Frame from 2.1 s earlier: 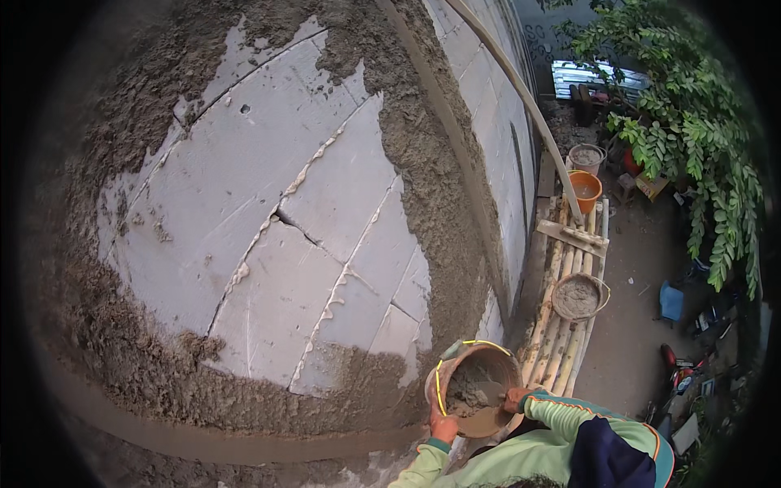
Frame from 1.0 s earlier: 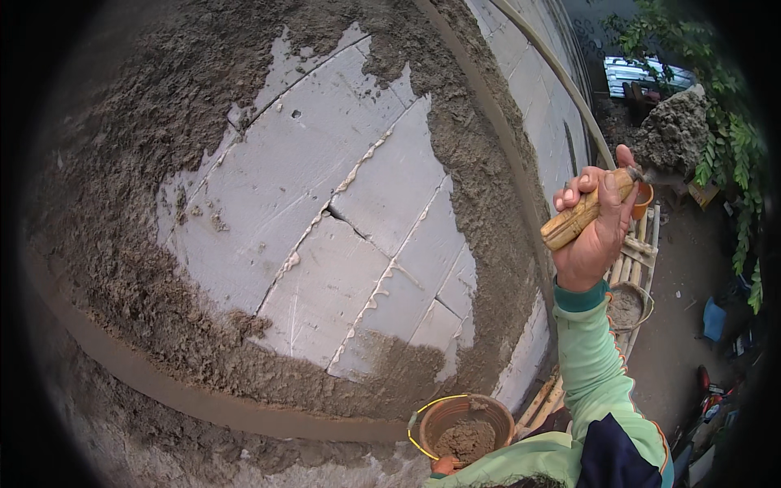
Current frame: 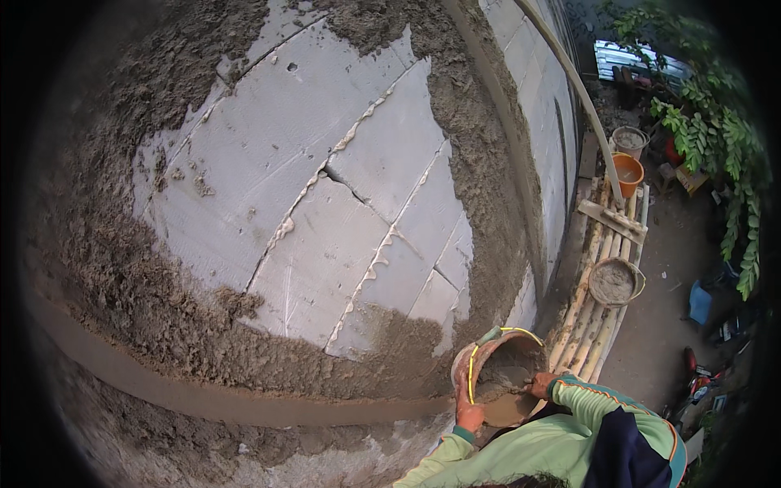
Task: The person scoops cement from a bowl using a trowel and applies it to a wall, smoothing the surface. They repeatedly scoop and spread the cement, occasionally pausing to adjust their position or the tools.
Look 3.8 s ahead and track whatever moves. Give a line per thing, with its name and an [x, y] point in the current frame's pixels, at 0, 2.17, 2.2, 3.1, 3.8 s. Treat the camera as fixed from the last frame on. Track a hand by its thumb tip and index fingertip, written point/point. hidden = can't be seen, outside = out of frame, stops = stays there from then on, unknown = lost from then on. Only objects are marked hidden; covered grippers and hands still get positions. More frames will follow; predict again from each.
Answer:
brown cement bucket with yellow handle: [500, 378] [506, 362] [504, 366] [462, 407] [500, 372]
trowel with wooden handle: [515, 389] [514, 389] [512, 389] [645, 172] [517, 379]
left hand: [481, 405]/[463, 380] [480, 398]/[473, 390] [479, 399]/[472, 392] [451, 435]/[445, 434] [480, 401]/[463, 377]
right hand: [522, 390]/[531, 393] [523, 399]/[531, 406] [521, 399]/[528, 406] [595, 146]/[611, 137] [521, 388]/[530, 393]

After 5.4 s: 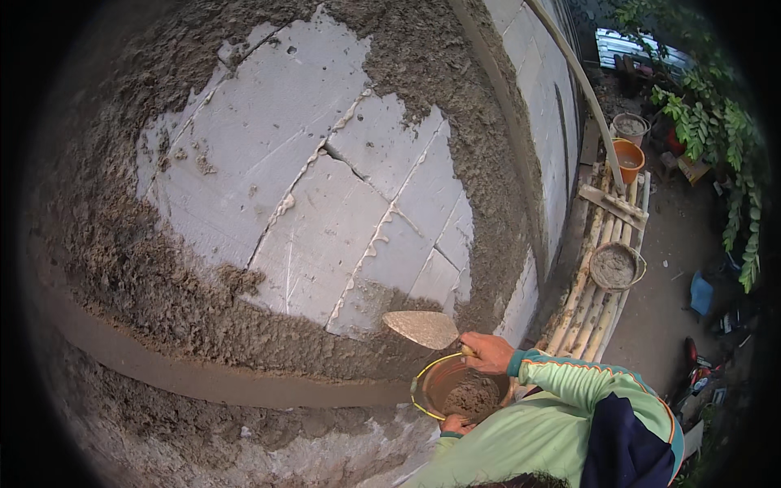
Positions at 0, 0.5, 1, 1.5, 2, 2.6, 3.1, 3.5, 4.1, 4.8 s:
brown cement bucket with yellow handle: [465, 390] [482, 375] [488, 348] [519, 296] [537, 278] [559, 244] [563, 244] [574, 236] [586, 219] [607, 205]
trowel with wooden handle: [442, 335] [654, 413] [626, 426] [673, 355] [665, 321] [576, 220] [578, 241] [587, 235] [599, 221] [618, 203]
left hand: [461, 415]/[460, 414] [473, 403]/[467, 397] [478, 374]/[475, 372] [509, 321]/[505, 324] [531, 295]/[525, 299] [551, 267]/[545, 267] [563, 262]/[553, 265] [578, 245]/[570, 247] [587, 215]/[580, 219] [600, 211]/[595, 210]
right hand: [466, 355]/[464, 344] [635, 440]/[638, 435] [617, 439]/[616, 441] [663, 371]/[663, 373] [659, 340]/[662, 340] [597, 225]/[597, 230] [645, 175]/[647, 178] [636, 175]/[636, 178] [627, 165]/[628, 149] [626, 150]/[630, 159]

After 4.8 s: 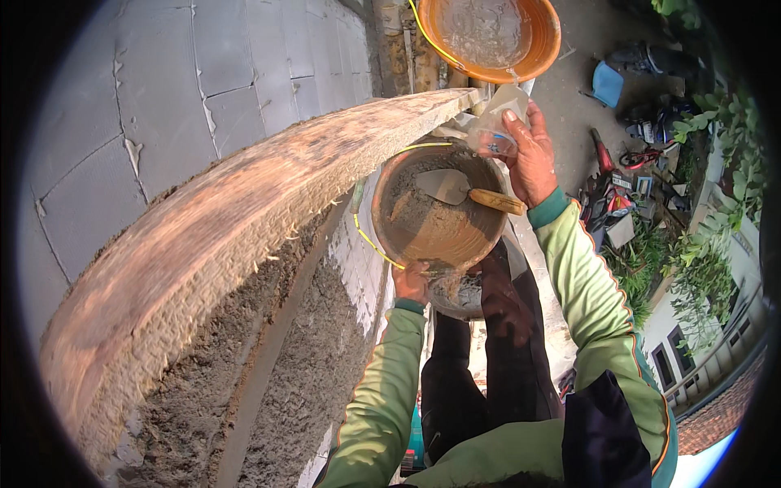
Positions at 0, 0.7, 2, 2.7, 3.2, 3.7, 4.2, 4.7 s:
brown cement bucket with yellow handle: [438, 210] [417, 271] [341, 415] [359, 436] [380, 439] [430, 433] [484, 407] [483, 412]
trowel with wooden handle: [466, 193] [438, 265] [372, 420] [380, 441] [388, 467] [420, 432] [471, 406] [469, 412]
clear plastic cup: [500, 122] [481, 23] hidden hidden hidden hidden hidden hidden
left hand: [422, 266]/[412, 252] [408, 333]/[390, 309] [383, 434]/[380, 432] [403, 453]/[392, 442] [423, 450]/[415, 442] [456, 433]/[457, 431] [486, 402]/[494, 399] [478, 409]/[487, 405]
right hand: [509, 114]/[515, 101] [462, 263]/[469, 240] [374, 425]/[368, 412] [377, 443]/[389, 442] [389, 474]/[380, 462] outside outside outside

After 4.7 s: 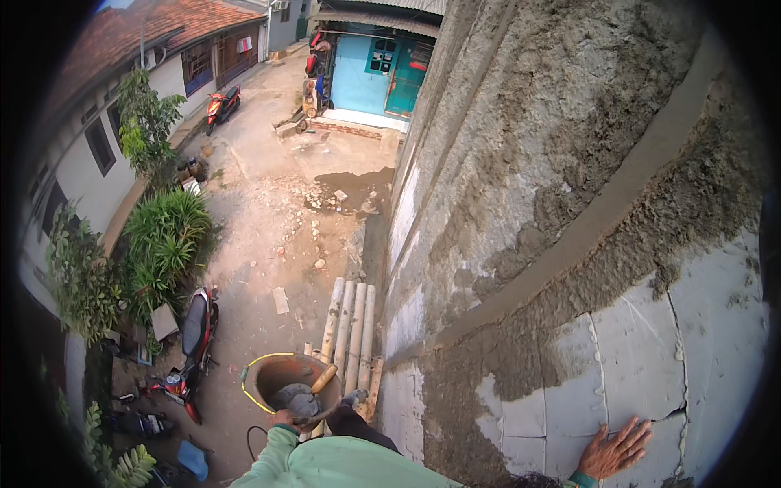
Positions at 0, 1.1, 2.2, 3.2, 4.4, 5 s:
brown cement bucket with yellow handle: [294, 388] [321, 296] [422, 279] [440, 327] [435, 364] [439, 357]
trowel with wooden handle: [312, 390] [338, 303] [423, 291] [423, 343] [430, 369] [498, 407]
left hand: [305, 427]/[295, 421] [306, 311]/[310, 314] [407, 274]/[420, 257] [417, 305]/[422, 304] [419, 329]/[430, 332] [422, 322]/[434, 331]
right hand: [609, 425]/[640, 416] [611, 433]/[636, 432] [488, 363]/[504, 365] [415, 354]/[418, 362] [411, 372]/[408, 376] [484, 409]/[492, 397]

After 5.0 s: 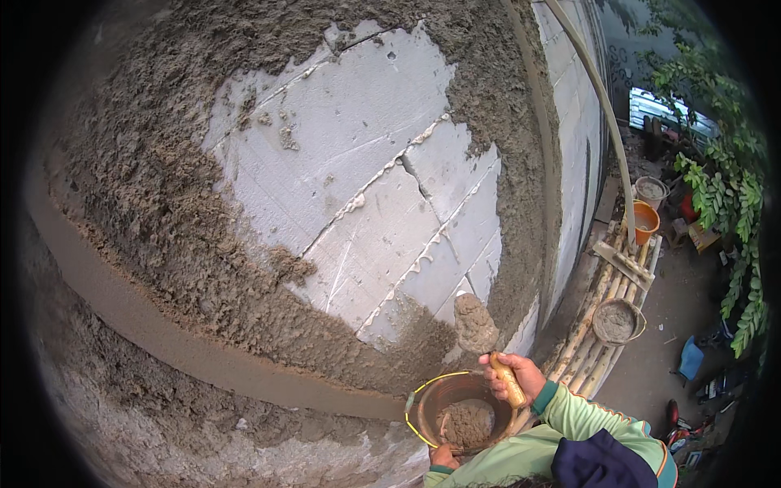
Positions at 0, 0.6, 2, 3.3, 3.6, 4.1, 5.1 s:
brown cement bucket with yellow handle: [464, 415] [434, 447] [469, 414] [471, 438] [482, 426] [467, 432] [487, 420]
trowel with wooden handle: [488, 348] [608, 188] [479, 405] [485, 430] [482, 442] [520, 406] [515, 420]
left hand: [454, 452]/[451, 439] [436, 465]/[432, 459] [457, 447]/[449, 438] [462, 469]/[444, 448] [468, 460]/[453, 436] [456, 465]/[447, 458] [470, 449]/[460, 419]
right hand: [502, 356]/[485, 361] [544, 154]/[582, 157] [495, 420]/[486, 421] [509, 428]/[515, 426] [493, 444]/[502, 450] [529, 418]/[524, 422] [528, 414]/[533, 414]

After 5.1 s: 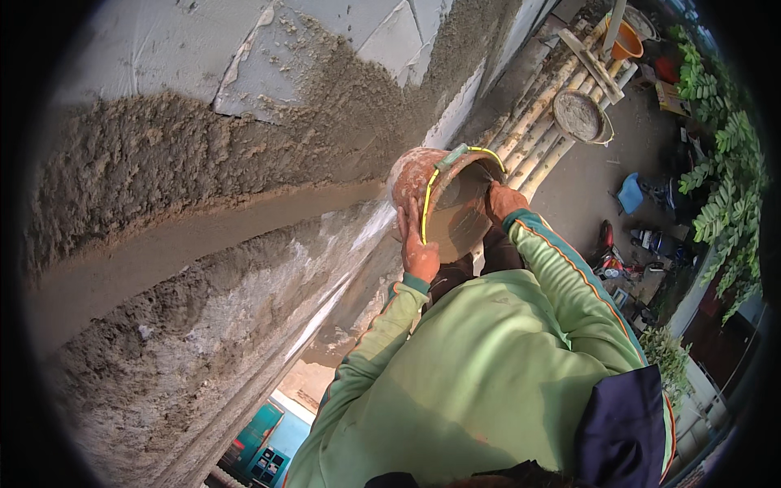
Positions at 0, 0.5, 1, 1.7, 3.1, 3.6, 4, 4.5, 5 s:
brown cement bucket with yellow handle: [447, 204] [455, 191] [404, 225] [439, 201] [403, 221] [443, 178] [473, 167] [414, 203] [393, 226]
trowel with wooden handle: [476, 203] [456, 219] [545, 165] [479, 200] [422, 152] [452, 168] [465, 204] [549, 151] [410, 53]
left hand: [428, 244]/[411, 201] [426, 234]/[413, 207] [392, 268]/[377, 251] [418, 244]/[401, 203] [395, 259]/[380, 242] [416, 215]/[398, 190] [431, 212]/[414, 185] [396, 247]/[383, 232] [386, 255]/[375, 239]
right hand: [493, 197]/[497, 198] [469, 232]/[476, 240] [527, 175]/[524, 171] [486, 205]/[494, 201] [427, 208]/[424, 197] [472, 184]/[476, 188] [470, 211]/[475, 230] [542, 189]/[528, 178] [374, 110]/[374, 89]

